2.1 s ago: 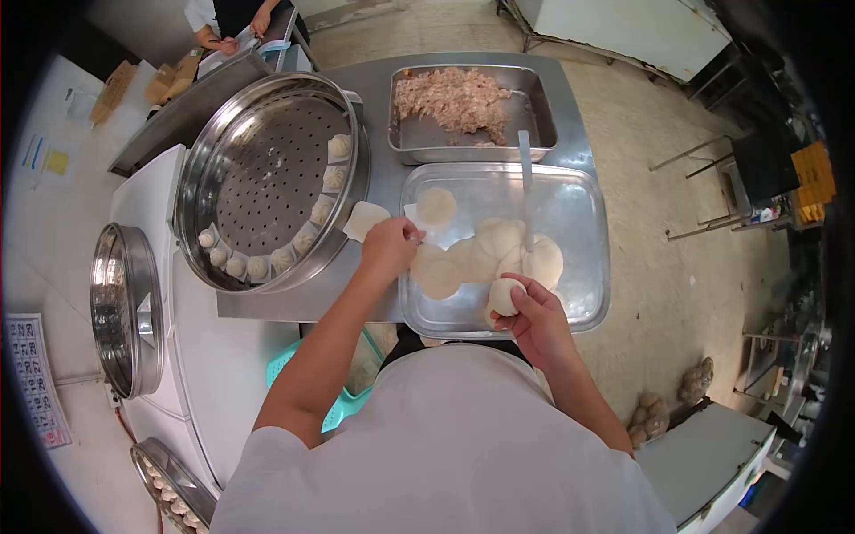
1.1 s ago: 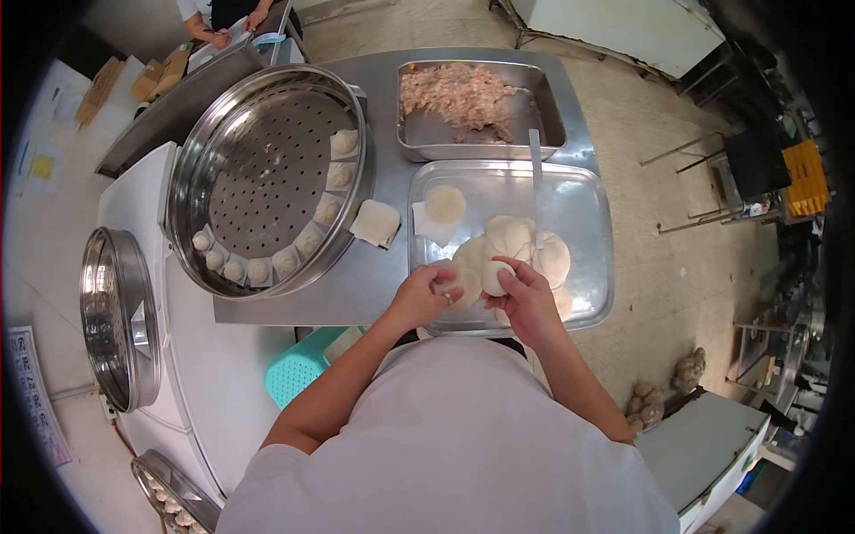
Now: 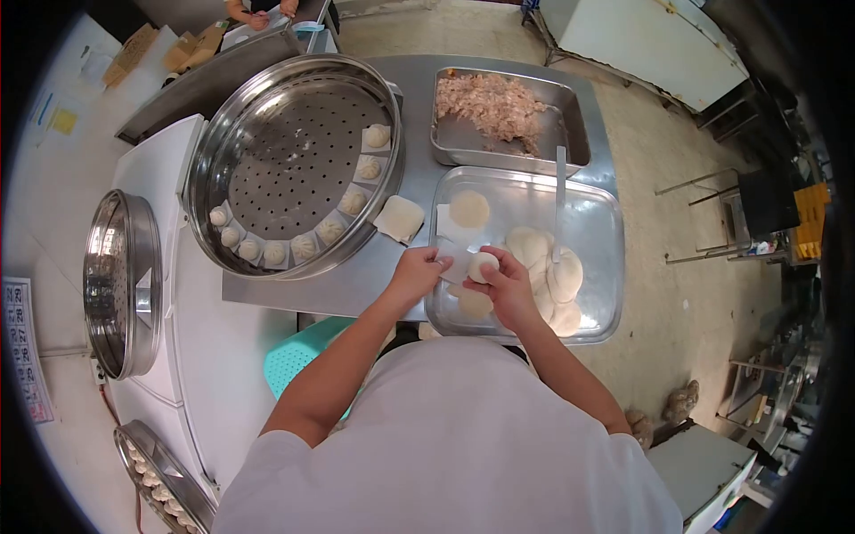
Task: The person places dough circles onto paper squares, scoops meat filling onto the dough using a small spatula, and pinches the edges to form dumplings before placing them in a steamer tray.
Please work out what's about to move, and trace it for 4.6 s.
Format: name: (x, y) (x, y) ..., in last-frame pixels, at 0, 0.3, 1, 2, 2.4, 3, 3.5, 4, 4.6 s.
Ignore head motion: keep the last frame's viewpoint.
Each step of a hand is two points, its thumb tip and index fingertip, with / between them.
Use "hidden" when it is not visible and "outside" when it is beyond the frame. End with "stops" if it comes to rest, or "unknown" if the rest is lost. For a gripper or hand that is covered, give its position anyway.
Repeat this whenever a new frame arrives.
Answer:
pleated white dumpling: (482, 267) (470, 269) (462, 269) (242, 184) (252, 184) (233, 189) (226, 189) (221, 203) (221, 203)
white paper square: (453, 260) (447, 271) (455, 278) (229, 191) (241, 192) (223, 195) (216, 196) (219, 190) (219, 190)
round dough wrapper: (474, 300) (474, 300) (474, 300) hidden hidden hidden hidden hidden (503, 295)
left hand: (449, 259)/(450, 263) (441, 261)/(455, 260) (448, 265)/(470, 260) (206, 215)/(213, 205) (232, 242)/(227, 231) (233, 245)/(224, 232) (233, 245)/(225, 234) (242, 237)/(243, 230) (488, 282)/(481, 269)
right hand: (484, 264)/(480, 251) (460, 281)/(470, 250) (469, 288)/(469, 254) (220, 197)/(213, 184) (229, 192)/(220, 185) (211, 195)/(204, 188) (203, 192)/(196, 183) (331, 115)/(338, 115) (595, 297)/(595, 303)

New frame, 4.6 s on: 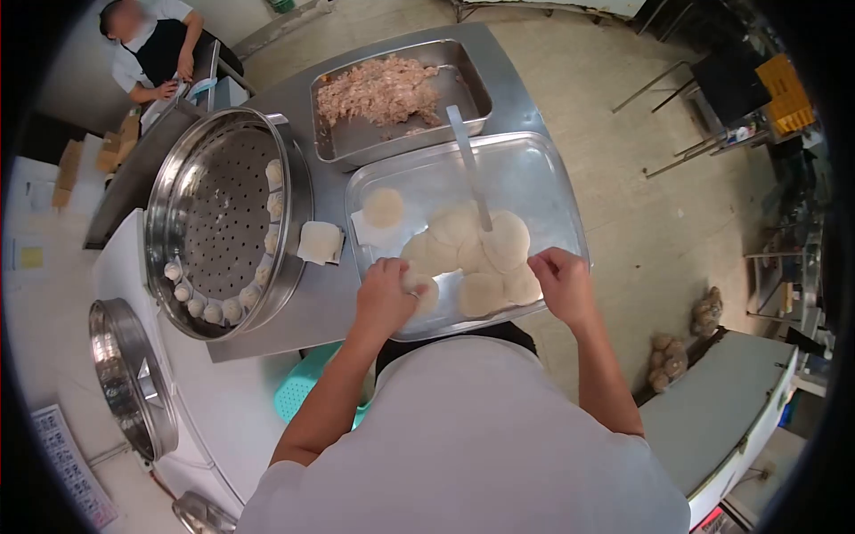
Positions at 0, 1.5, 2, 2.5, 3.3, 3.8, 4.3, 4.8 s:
round dough wrapper: (419, 292) (329, 351) (392, 335) (403, 299) (373, 367) (435, 423) (494, 310) (400, 289)
left hand: (415, 277)/(405, 266) (340, 327)/(346, 314) (382, 316)/(391, 310) (419, 299)/(417, 297) (385, 331)/(375, 314) (424, 388)/(408, 380) (483, 301)/(471, 288) (396, 278)/(406, 272)
right hand: (534, 259)/(538, 264) (379, 291)/(370, 278) (404, 313)/(411, 316) (409, 275)/(418, 286) (397, 332)/(384, 319) (435, 387)/(436, 381) (495, 291)/(488, 287) (461, 173)/(475, 174)

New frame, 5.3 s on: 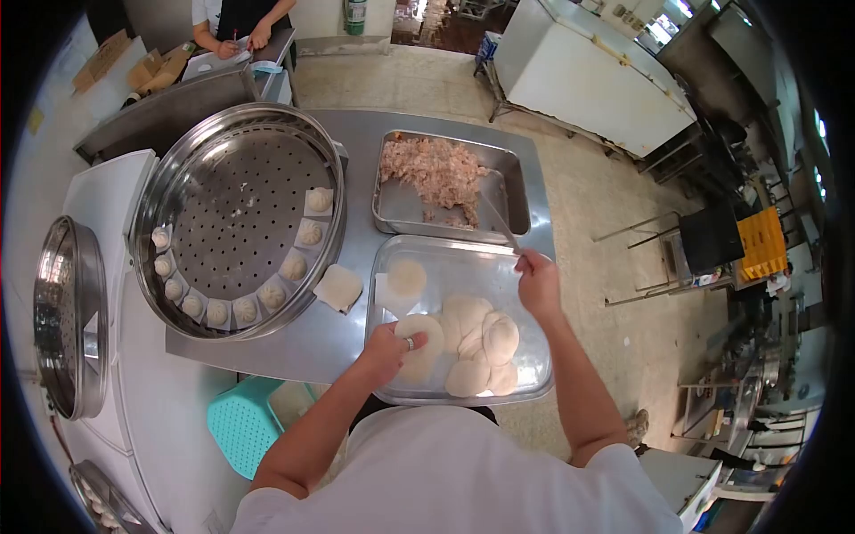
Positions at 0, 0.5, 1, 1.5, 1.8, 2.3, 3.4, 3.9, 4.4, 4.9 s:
round dough wrapper: (418, 339) (425, 339) (421, 332) (416, 326) (419, 320) (419, 312) (404, 231) (413, 243) (419, 287) (408, 304)
small metal spatula: (505, 230) (486, 189) (477, 204) (485, 201) (487, 197) (463, 211) (456, 248) (463, 249) (466, 278) (452, 305)
scoop of minced meat filling: hidden hidden hidden hidden (452, 199) (433, 216) (406, 226) (416, 241) (420, 288) (410, 303)
left hand: (425, 335)/(427, 333) (417, 322)/(427, 326) (419, 317)/(426, 318) (413, 312)/(423, 313) (416, 306)/(427, 310) (418, 297)/(430, 300) (378, 216)/(403, 209) (385, 222)/(415, 219) (397, 258)/(428, 265) (391, 271)/(422, 284)
right hand: (524, 265)/(517, 255) (505, 205)/(491, 191) (498, 213)/(480, 208) (507, 210)/(488, 205) (509, 196)/(499, 193) (479, 210)/(470, 209) (493, 274)/(476, 253) (505, 271)/(488, 255) (504, 287)/(489, 279) (499, 305)/(480, 301)

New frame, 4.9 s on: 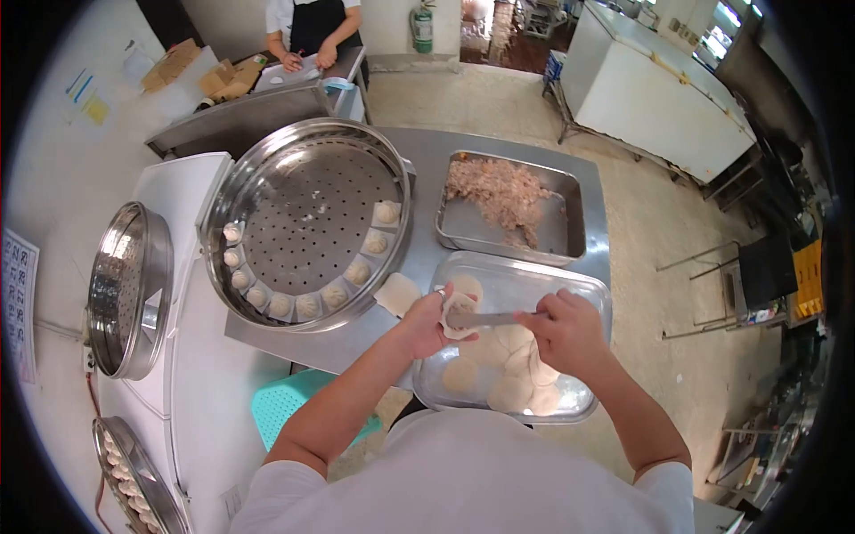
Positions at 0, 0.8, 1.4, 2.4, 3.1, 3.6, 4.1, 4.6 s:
round dough wrapper: (460, 315) (455, 299) (461, 350) (444, 344) (546, 353) (559, 357) (540, 356) (539, 367)
small metal spatula: (497, 319) (522, 302) (539, 241) (531, 246) (537, 254) stops
scoop of minced meat filling: (460, 314) (454, 297) (463, 348) (445, 341) (547, 352) (559, 356) (540, 353) (538, 364)
left hand: (446, 283)/(475, 298) (435, 265)/(466, 275) (469, 352)/(476, 343) (448, 344)/(457, 334) (555, 351)/(557, 341) (568, 357)/(567, 344) (546, 357)/(547, 344) (546, 373)/(551, 359)
right hand: (541, 323)/(523, 317) (549, 318)/(538, 307) (554, 252)/(553, 254) (540, 252)/(544, 252) (562, 364)/(556, 376) (582, 365)/(576, 374) (565, 364)/(563, 363) (560, 373)/(558, 371)

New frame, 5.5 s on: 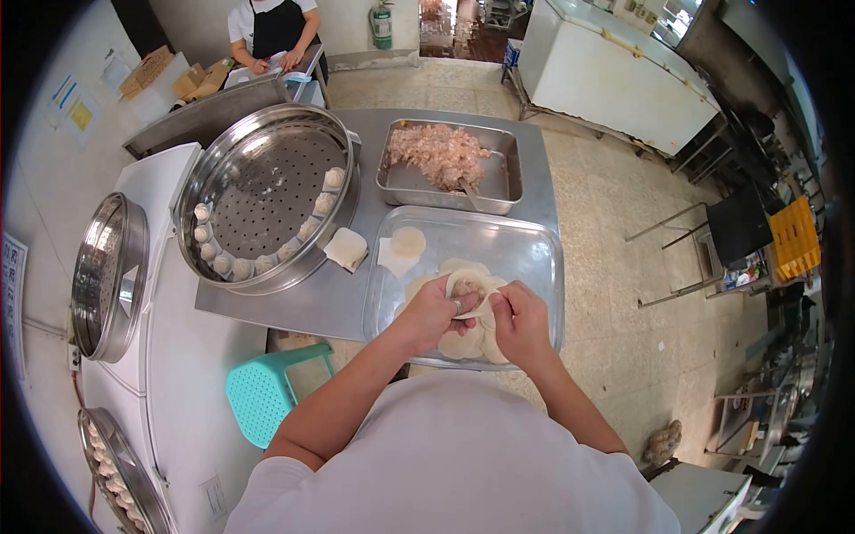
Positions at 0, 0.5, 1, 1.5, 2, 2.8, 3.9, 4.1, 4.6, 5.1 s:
round dough wrapper: (469, 292) (468, 293) (461, 298) (455, 302) (455, 299) (450, 292) (451, 284) (446, 287) (446, 288) (435, 283)
left hand: (480, 294)/(482, 292) (472, 285)/(479, 292) (474, 299)/(471, 306) (466, 307)/(467, 308) (462, 303)/(467, 301) (433, 259)/(447, 275) (438, 250)/(455, 275) (432, 257)/(450, 276) (427, 246)/(452, 282) (410, 229)/(445, 278)
right hand: (496, 296)/(495, 295) (492, 295)/(494, 297) (479, 302)/(484, 298) (474, 303)/(478, 303) (471, 300)/(473, 298) (456, 295)/(459, 292) (461, 281)/(464, 279) (455, 288)/(454, 290) (462, 288)/(461, 286) (456, 285)/(452, 279)

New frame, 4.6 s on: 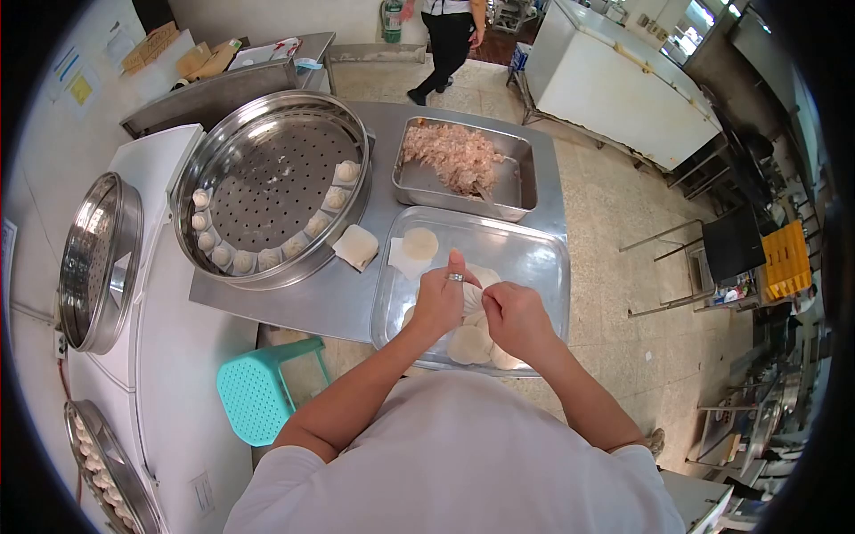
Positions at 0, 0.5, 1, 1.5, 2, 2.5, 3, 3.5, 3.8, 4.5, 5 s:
round dough wrapper: (470, 296) (463, 292) (459, 294) (460, 305) (461, 311) (466, 313) (464, 310) (468, 307) (466, 302) (472, 306) (493, 313)
left hand: (455, 253)/(473, 290) (442, 235)/(469, 286) (433, 233)/(471, 286) (437, 245)/(464, 295) (444, 252)/(472, 301) (440, 260)/(476, 306) (431, 257)/(474, 296) (437, 254)/(475, 293) (434, 250)/(476, 289) (439, 251)/(479, 290) (463, 251)/(512, 292)
right hand: (488, 298)/(486, 296) (485, 295)/(482, 289) (479, 303)/(476, 296) (478, 306)/(473, 301) (481, 318)/(474, 310) (486, 308)/(480, 304) (482, 303)/(478, 295) (477, 301)/(485, 298) (492, 292)/(490, 288) (493, 309)/(490, 298) (496, 329)/(508, 292)

